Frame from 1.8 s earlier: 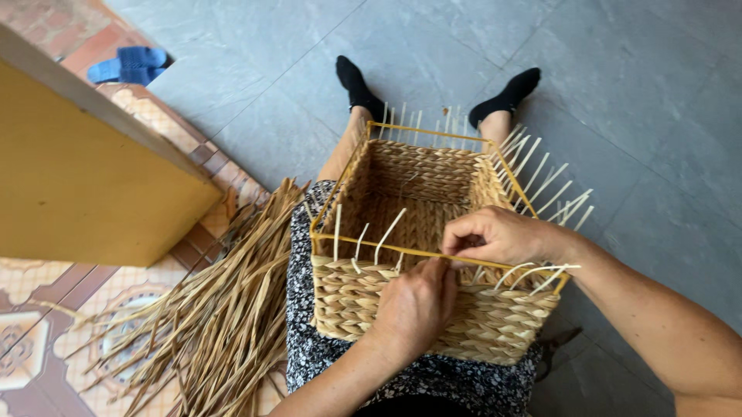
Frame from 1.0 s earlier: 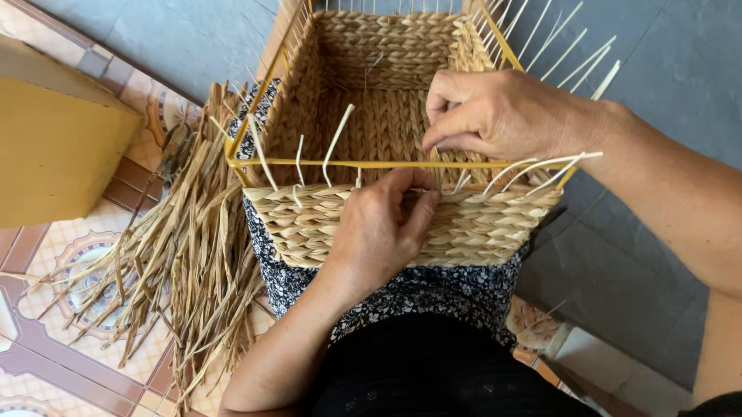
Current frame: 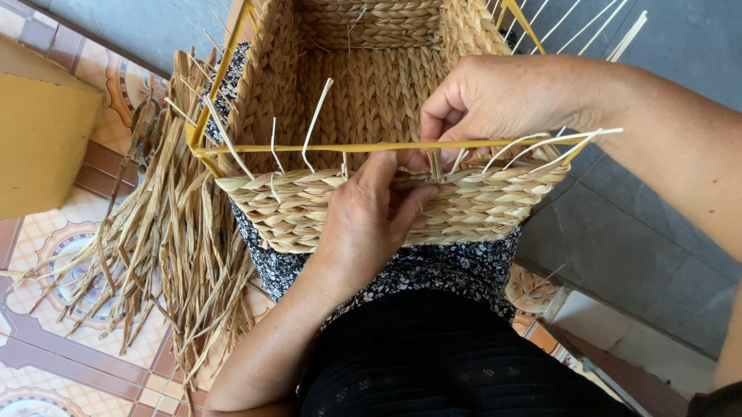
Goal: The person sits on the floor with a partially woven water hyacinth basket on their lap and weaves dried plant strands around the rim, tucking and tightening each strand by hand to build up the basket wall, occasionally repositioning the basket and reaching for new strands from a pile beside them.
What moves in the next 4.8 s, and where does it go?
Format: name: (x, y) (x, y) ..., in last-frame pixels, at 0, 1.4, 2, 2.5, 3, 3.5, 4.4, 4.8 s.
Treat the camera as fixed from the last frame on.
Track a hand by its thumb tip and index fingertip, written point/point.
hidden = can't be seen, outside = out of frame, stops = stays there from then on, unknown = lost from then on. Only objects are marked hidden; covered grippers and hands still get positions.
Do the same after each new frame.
left hand: (432, 193)/(414, 168) (431, 160)/(428, 164) (430, 179)/(438, 178) (419, 188)/(454, 141) (440, 166)/(455, 157) (402, 176)/(420, 142) (430, 182)/(424, 158) (427, 185)/(424, 158)
right hand: (427, 163)/(436, 167) (446, 174)/(453, 169) (487, 209)/(494, 210) (508, 149)/(513, 146) (478, 162)/(497, 146) (483, 168)/(485, 169) (459, 182)/(453, 167) (458, 178)/(458, 169)

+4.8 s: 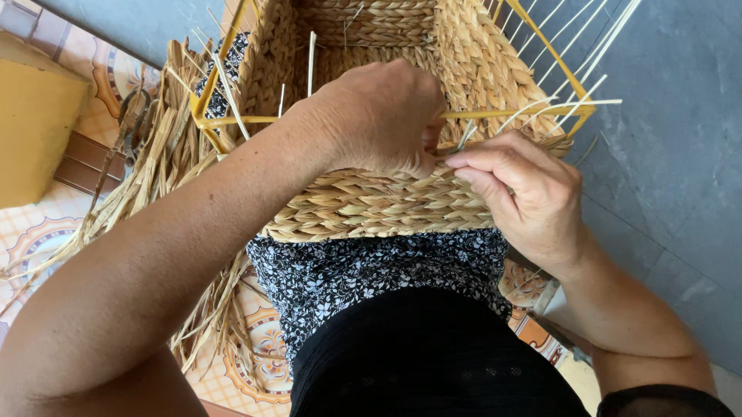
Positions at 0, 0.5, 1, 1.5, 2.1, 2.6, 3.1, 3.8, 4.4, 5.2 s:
left hand: (427, 177)/(423, 151) (415, 166)/(418, 159) (421, 154)/(396, 148) (440, 95)/(429, 137) (422, 155)/(428, 152) (422, 160)/(434, 158) (435, 126)/(439, 139) (433, 142)/(433, 147) (428, 153)/(439, 151) (425, 160)/(432, 156)
right hand: (458, 169)/(459, 160) (453, 161)/(467, 168) (452, 153)/(460, 166) (449, 164)/(455, 168) (439, 164)/(451, 174) (440, 167)/(447, 171) (442, 168)/(456, 160) (460, 161)/(475, 166) (447, 154)/(462, 163) (447, 158)/(461, 164)

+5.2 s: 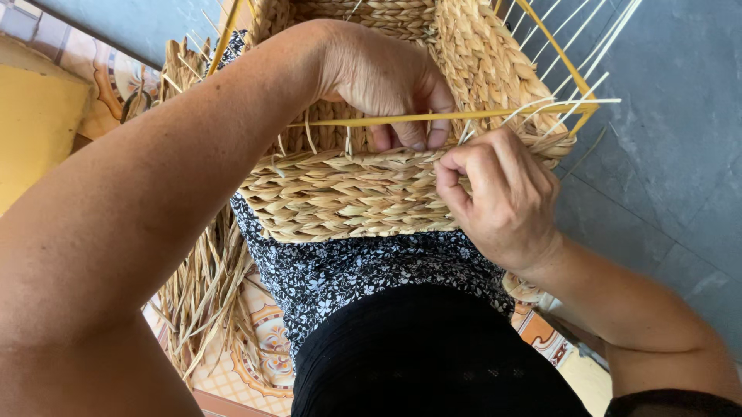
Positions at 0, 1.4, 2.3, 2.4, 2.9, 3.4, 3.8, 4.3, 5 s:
woven water hyacinth basket with yellow frame: (380, 110) (378, 111) (376, 109) (377, 107) (377, 102) (376, 102) (379, 101) (381, 100) (385, 88)
left hand: (424, 158)/(432, 153) (420, 156)/(424, 155) (427, 183)/(423, 129) (427, 172)/(424, 144) (424, 355)/(441, 318) (293, 349)/(273, 342) (294, 357)/(267, 365) (279, 264)/(277, 243) (478, 120)/(450, 124)
right hand: (447, 156)/(460, 162) (494, 164)/(488, 157) (559, 154)/(556, 123) (559, 152)/(552, 123) (558, 136)/(547, 121) (552, 136)/(548, 119) (552, 134)/(546, 122) (553, 137)/(548, 121) (554, 129)/(549, 103)

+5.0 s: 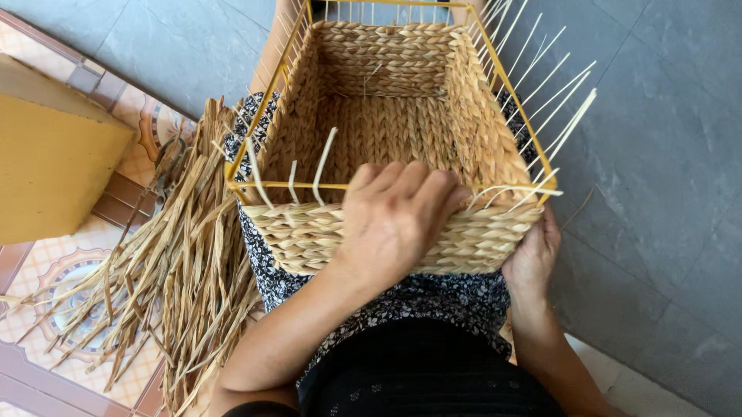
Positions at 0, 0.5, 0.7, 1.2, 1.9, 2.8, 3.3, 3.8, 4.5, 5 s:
woven water hyacinth basket with yellow frame: (388, 151) (373, 160) (363, 159) (467, 131) (374, 89) hidden hidden (464, 127) (420, 164) (420, 164)
long dried water hyacinth strand: hidden hidden hidden hidden hidden hidden hidden hidden (314, 230) (548, 242)
short brown dried strand: hidden hidden hidden hidden hidden hidden hidden hidden (286, 216) (244, 219)
left hand: (466, 187)/(442, 189) (98, 175)/(145, 170) (44, 185)/(107, 189) outside/(209, 41) (405, 56)/(397, 79) (403, 227)/(409, 217) (211, 162)/(211, 171) (225, 173)/(214, 172) (292, 259)/(288, 246) (230, 255)/(207, 234)
right hand: (539, 193)/(535, 170) (542, 91)/(515, 75) (550, 38)/(515, 18) (650, 47)/(607, 3) (589, 68)/(525, 45) unknown

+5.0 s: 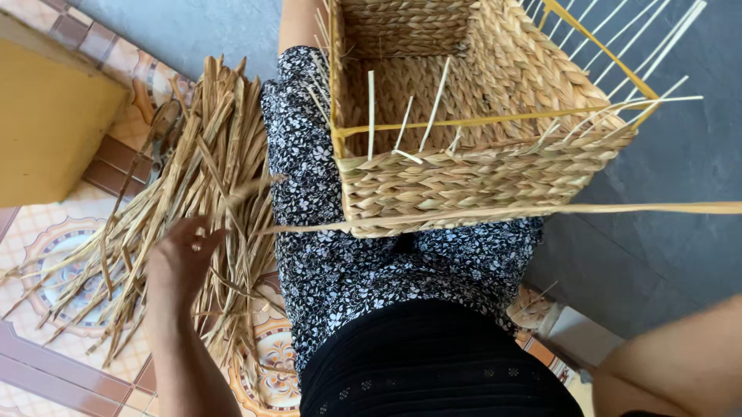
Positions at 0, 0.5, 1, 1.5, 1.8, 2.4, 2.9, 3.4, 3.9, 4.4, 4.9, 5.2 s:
long dried water hyacinth strand: (568, 210) (655, 259) (541, 206) (543, 219) (501, 233) (557, 174) (545, 174) (519, 162) (501, 168) (399, 242) (305, 234) (361, 247)
left hand: (231, 229)/(205, 208) (329, 234)/(328, 229) (397, 206)/(399, 160) (394, 191)/(400, 154) (384, 189)/(392, 153) (397, 178)/(414, 138) (418, 162)/(417, 152) (387, 208)/(384, 211) (322, 190)/(299, 169) (432, 212)/(437, 190) (354, 204)/(353, 180) (399, 190)/(399, 154)
right hand: (703, 182)/(694, 174) (678, 207)/(689, 199) (514, 205)/(532, 193) (506, 218)/(520, 207) (439, 243)/(455, 237) (527, 156)/(535, 159) (487, 156)/(504, 151) (459, 155)/(466, 144) (465, 172)/(478, 157) (472, 190)/(464, 177) (419, 169)/(419, 153) (433, 161)/(432, 153)

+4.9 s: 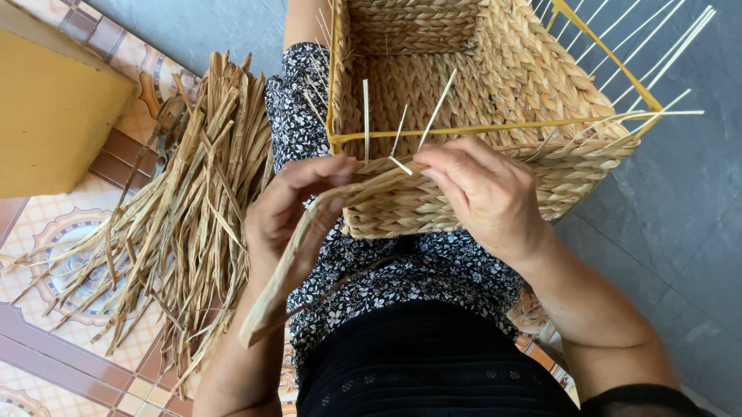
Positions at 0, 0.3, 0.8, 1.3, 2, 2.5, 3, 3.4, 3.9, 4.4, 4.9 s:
long dried water hyacinth strand: (304, 232) (360, 246) (415, 244) (310, 187) (296, 188) (278, 177) (288, 196) (277, 196) (309, 209) (330, 221) (330, 221)
left hand: (352, 204)/(352, 180) (399, 191)/(400, 154) (427, 213)/(428, 199) (333, 179)/(323, 173) (393, 186)/(390, 168) (373, 181)/(385, 150) (406, 207)/(420, 179) (375, 171)/(355, 157) (353, 190)/(349, 185) (202, 154)/(202, 153) (189, 84)/(175, 85)
right hand: (421, 170)/(421, 154) (435, 162)/(433, 154) (440, 147)/(435, 141) (436, 151)/(439, 152) (457, 167)/(459, 151) (421, 154)/(426, 146) (433, 144)/(428, 138) (414, 154)/(415, 144) (426, 139)/(437, 139) (484, 139)/(491, 119) (511, 158)/(509, 150)

